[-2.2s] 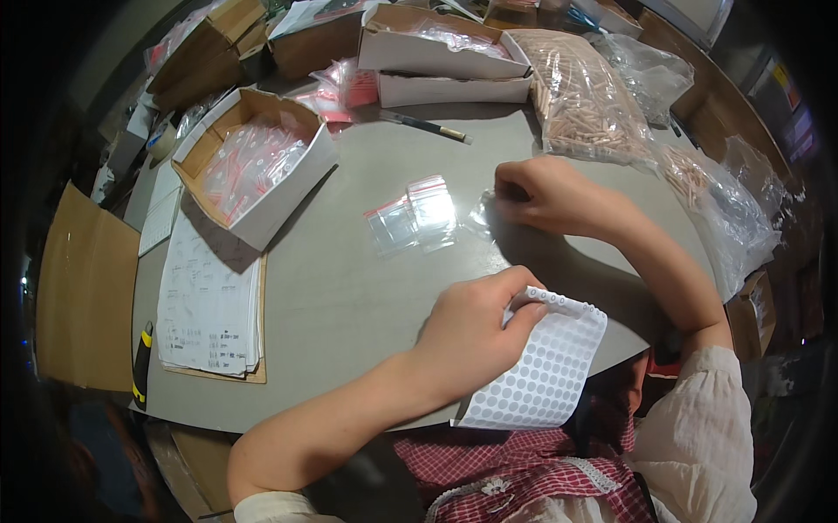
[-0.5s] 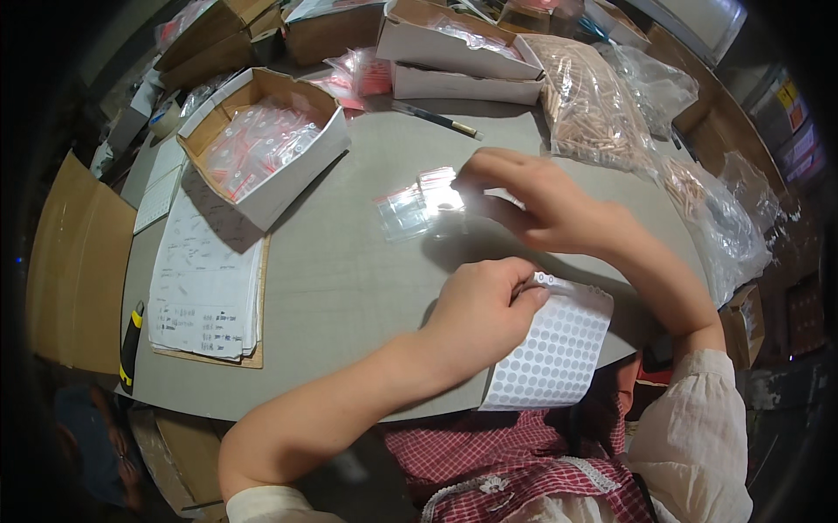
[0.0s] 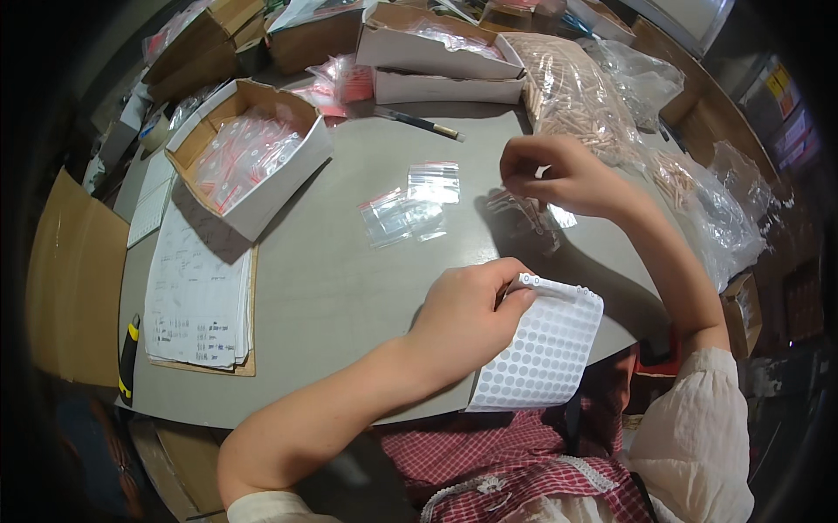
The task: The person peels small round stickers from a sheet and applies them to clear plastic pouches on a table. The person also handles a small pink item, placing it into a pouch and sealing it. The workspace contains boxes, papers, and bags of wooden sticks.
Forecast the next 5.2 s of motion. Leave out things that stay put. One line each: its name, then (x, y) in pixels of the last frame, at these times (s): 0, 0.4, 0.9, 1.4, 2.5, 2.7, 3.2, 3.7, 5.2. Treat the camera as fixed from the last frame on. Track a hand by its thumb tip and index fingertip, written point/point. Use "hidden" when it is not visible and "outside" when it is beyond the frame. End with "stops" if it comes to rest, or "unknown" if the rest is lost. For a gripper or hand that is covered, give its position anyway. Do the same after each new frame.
small clear zip pouch: (433, 182) (433, 182) (434, 179) (505, 150) (505, 150) (505, 150) hidden hidden hidden
right hand: (516, 192)/(514, 185) (511, 196)/(526, 177) (455, 172)/(465, 155) (504, 218)/(462, 192) (505, 213)/(506, 205) (499, 197)/(504, 180) (448, 187)/(452, 172) (497, 174)/(494, 170) (196, 155)/(206, 132)

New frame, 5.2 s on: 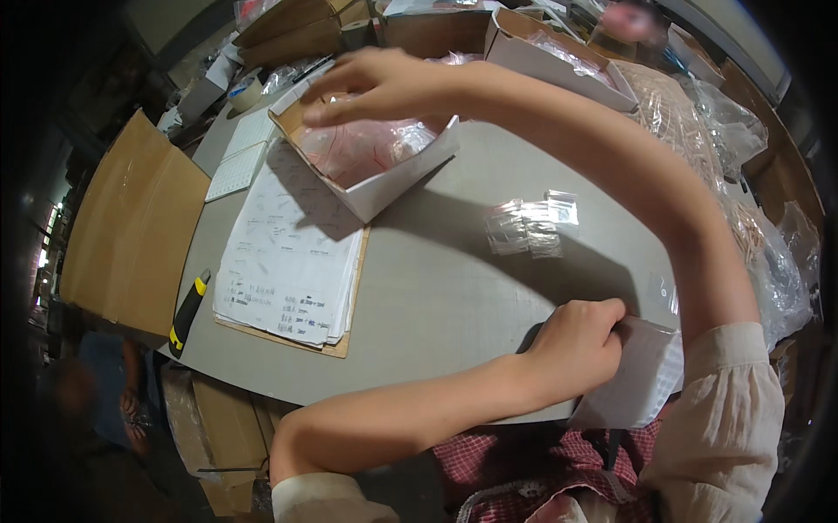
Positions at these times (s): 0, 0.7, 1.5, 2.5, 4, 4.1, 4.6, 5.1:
white sheet of round stickers: (631, 374) (635, 373) (617, 341) (626, 362) (611, 348) (609, 347) (628, 372) (627, 370)
small clear zip pouch: (562, 208) (562, 208) (562, 208) (589, 212) (624, 214) stops
small clear zip pouch: hidden hidden hidden hidden (538, 225) (538, 225) (544, 224) (559, 217)
left hand: (614, 332)/(624, 322) (618, 330)/(620, 317) (589, 283)/(591, 274) (617, 312)/(621, 298) (594, 286)/(596, 276) (591, 281)/(594, 272) (616, 326)/(626, 314) (616, 324)/(622, 311)
right hand: (314, 122)/(320, 101) (580, 180)/(585, 178) (659, 278)/(661, 269) (600, 212)/(609, 196) (673, 298)/(673, 286) (671, 297)/(673, 287) (556, 224)/(560, 215) (554, 215)/(563, 197)

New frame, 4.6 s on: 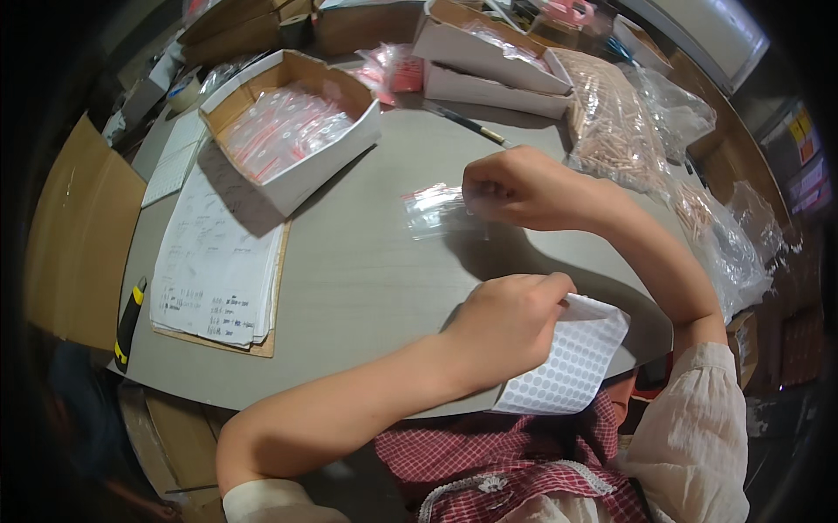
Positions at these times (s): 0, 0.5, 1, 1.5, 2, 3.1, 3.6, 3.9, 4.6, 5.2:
white sheet of round stickers: (570, 356) (569, 354) (568, 356) (569, 343) (557, 336) (539, 338) (552, 365) (560, 363) (556, 353) (541, 344)
small clear zip pouch: (469, 209) (486, 202) (503, 193) (521, 183) stops
small clear zip pouch: (439, 207) (439, 207) (473, 209) (493, 208) (493, 208) (493, 208) (489, 207) hidden hidden (504, 193)
small clear zip pouch: hidden hidden (431, 207) (431, 207) (431, 207) (431, 207) (431, 207) (431, 207) (474, 198) (476, 202)
left hand: (552, 310)/(562, 296) (552, 307)/(558, 294) (555, 305)/(558, 294) (552, 292)/(554, 278) (538, 279)/(535, 273) (541, 276)/(535, 267) (569, 310)/(560, 295) (574, 309)/(567, 298) (568, 299)/(557, 284) (545, 285)/(538, 272)
right hand: (482, 209)/(486, 199) (481, 200)/(491, 183) (500, 207)/(490, 192) (530, 208)/(544, 202) (595, 289)/(590, 273) (594, 282)/(595, 268) (510, 214)/(510, 202) (459, 196)/(476, 178) (486, 191)/(497, 168) (608, 295)/(600, 278)

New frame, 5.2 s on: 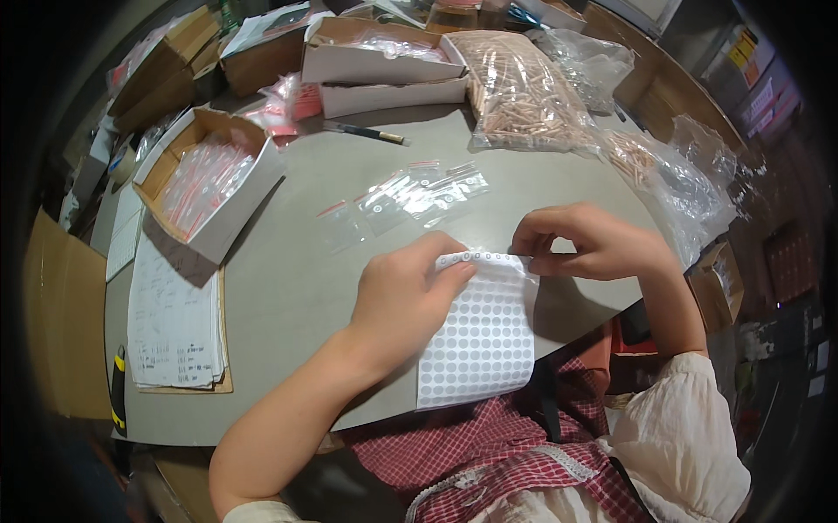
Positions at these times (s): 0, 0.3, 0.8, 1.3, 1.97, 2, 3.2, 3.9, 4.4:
white sheet of round stickers: (478, 329) (473, 329) (479, 323) (503, 346) (508, 352) (509, 351) (510, 348) (495, 316) (477, 302)
clear pack of red-striped pouches: (271, 115) (271, 115) (271, 115) (271, 115) (271, 115) (271, 115) (271, 115) (274, 109) (294, 97)
small clear zip pouch: (340, 226) (340, 226) (340, 226) (347, 225) (419, 205) (419, 205) hidden hidden hidden
left hand: (466, 271)/(458, 260) (457, 268)/(452, 262) (460, 264)/(456, 258) (502, 295)/(493, 282) (504, 309)/(491, 291) (504, 309)/(491, 291) (507, 299)/(496, 285) (478, 263)/(464, 249) (439, 246)/(425, 215)
right hand: (540, 265)/(528, 250) (539, 268)/(535, 250) (507, 223)/(506, 209) (355, 220)/(352, 202) (459, 198)/(438, 150) (451, 209)/(429, 156) (341, 202)/(304, 167) (286, 109)/(279, 95) (308, 112)/(307, 104)

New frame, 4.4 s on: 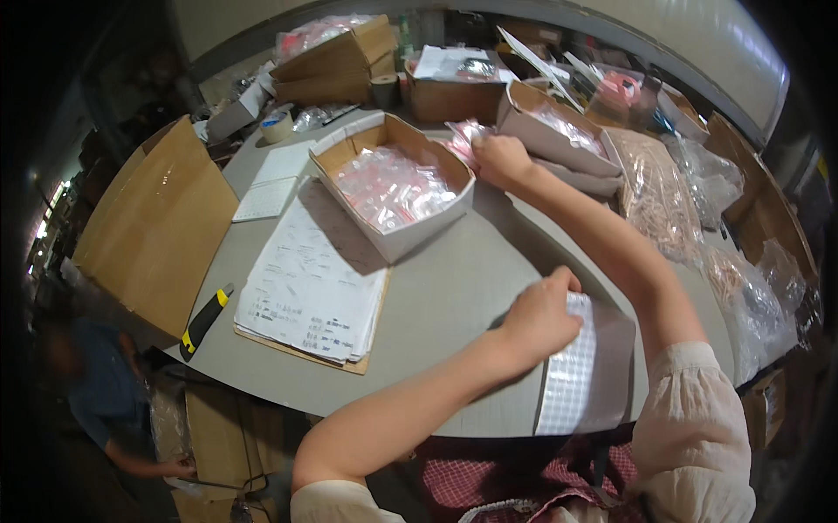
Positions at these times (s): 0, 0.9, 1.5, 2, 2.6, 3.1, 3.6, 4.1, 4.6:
white sheet of round stickers: (583, 366) (514, 238) (516, 246) stops
clear pack of red-striped pouches: (467, 141) (660, 214) (614, 269) (635, 290) (628, 311) (633, 278) (625, 265) (617, 275) (630, 280)
left hand: (572, 312)/(566, 284) (490, 220)/(514, 162) (614, 262)/(601, 263) (600, 258)/(589, 262) (627, 282)/(624, 300) (642, 308)/(617, 267) (636, 280)/(603, 238) (621, 279)/(589, 240) (621, 286)/(600, 238)
right hand: (476, 159)/(476, 151) (673, 236)/(668, 233) (630, 275)/(624, 264) (642, 279)/(641, 289) (641, 273)/(642, 287) (661, 274)/(664, 267) (636, 286)/(641, 261) (630, 297)/(629, 279) (638, 301)/(638, 279)

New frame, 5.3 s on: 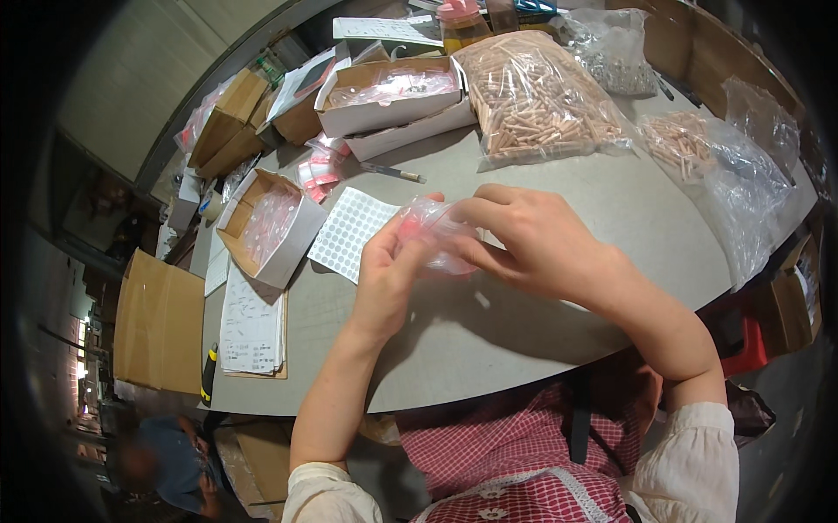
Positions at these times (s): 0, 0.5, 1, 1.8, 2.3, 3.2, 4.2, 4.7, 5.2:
clear pack of red-striped pouches: (439, 235) (446, 235) (443, 240) (446, 238) (413, 231) (333, 176) stops
stack of small red-striped pouches: hidden hidden hidden hidden (499, 166) (469, 169) (453, 240) (453, 248) (464, 212)
left hand: (432, 232)/(441, 203) (443, 233)/(451, 208) (438, 238)/(448, 209) (457, 250)/(453, 210) (408, 214)/(417, 195) (482, 185)/(491, 178) (447, 251)/(457, 254) (452, 233)/(470, 232) (458, 217)/(457, 227)
right hand: (464, 246)/(472, 225) (475, 228)/(476, 216) (472, 227)/(469, 224) (472, 232)/(477, 217) (500, 170)/(497, 171) (481, 176)/(477, 181) (460, 241)/(441, 207) (460, 251)/(465, 228) (468, 184)/(471, 179)

